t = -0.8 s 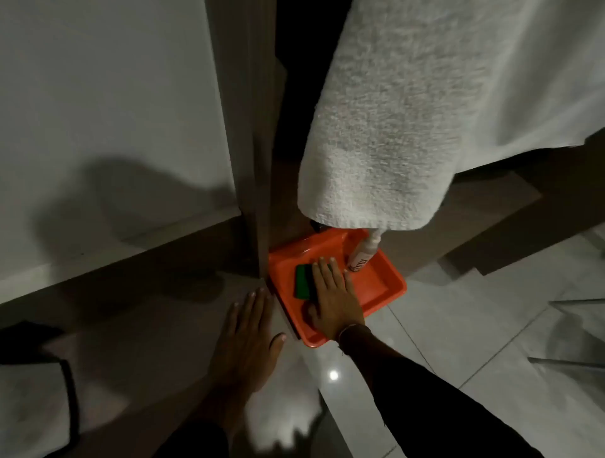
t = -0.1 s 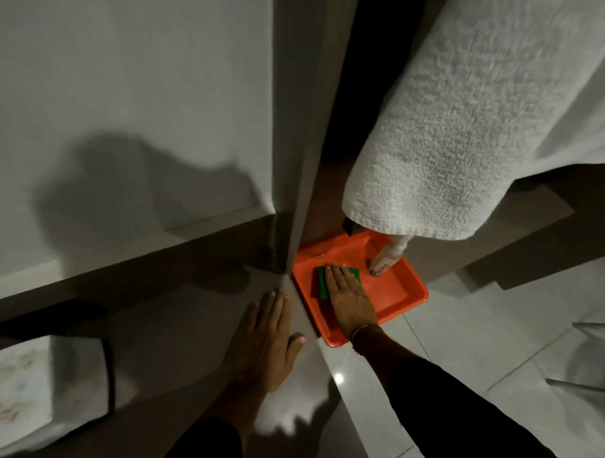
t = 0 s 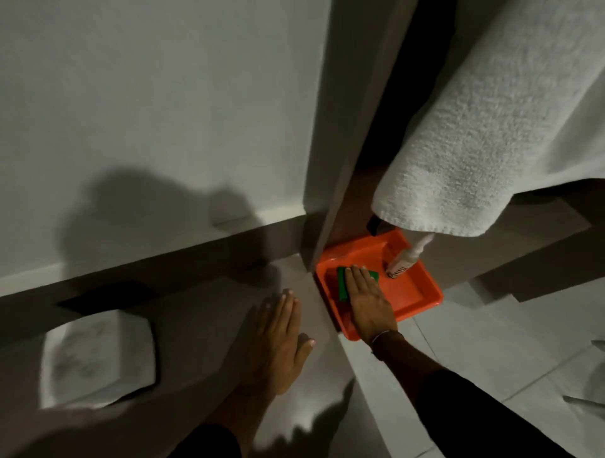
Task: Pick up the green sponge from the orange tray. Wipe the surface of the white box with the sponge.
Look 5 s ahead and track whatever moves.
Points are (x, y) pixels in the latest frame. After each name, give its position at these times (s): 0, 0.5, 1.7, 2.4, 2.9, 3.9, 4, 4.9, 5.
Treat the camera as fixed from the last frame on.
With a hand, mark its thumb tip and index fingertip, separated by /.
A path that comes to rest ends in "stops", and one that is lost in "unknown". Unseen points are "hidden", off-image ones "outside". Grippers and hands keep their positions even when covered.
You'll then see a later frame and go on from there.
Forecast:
green sponge: (355, 282) (194, 322) (53, 333) (69, 408) (46, 402) (46, 366) (53, 409) (83, 325) (76, 319)
left hand: (312, 337)/(293, 303) (93, 412)/(15, 364) (111, 392)/(74, 348) (112, 390)/(77, 348) (106, 384)/(90, 350) (110, 389)/(82, 352) (105, 383)/(82, 349) (102, 402)/(56, 350) (92, 403)/(45, 348)
right hand: (354, 294)/(351, 267) (202, 349)/(180, 306) (58, 373)/(20, 333) (104, 429)/(34, 408) (74, 428)/(15, 403) (51, 410)/(21, 372) (74, 436)/(24, 410) (89, 344)/(65, 313) (87, 336)/(58, 307)

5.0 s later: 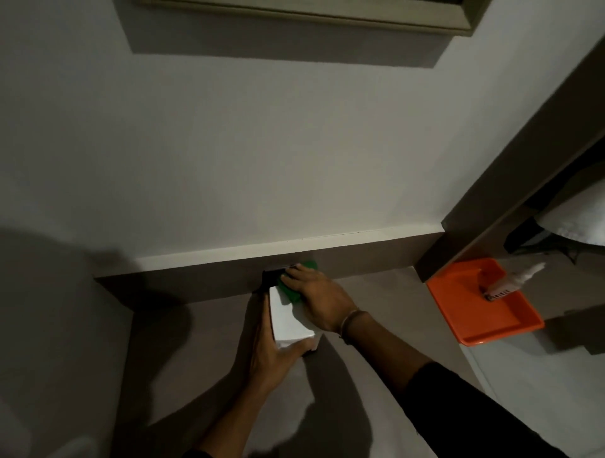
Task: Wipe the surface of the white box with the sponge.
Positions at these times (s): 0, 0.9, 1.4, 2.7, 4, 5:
green sponge: (297, 281) (349, 331) (323, 339) (338, 316) (325, 343) (324, 309)
left hand: (313, 343)/(268, 300) (328, 304)/(336, 286) (327, 302)/(337, 286) (323, 308)/(333, 290) (327, 307)/(338, 288) (312, 300)/(304, 274)
right hand: (306, 294)/(285, 271) (344, 341)/(353, 314) (313, 357)/(331, 328) (339, 312)/(333, 303) (321, 347)/(320, 332) (322, 318)/(321, 300)

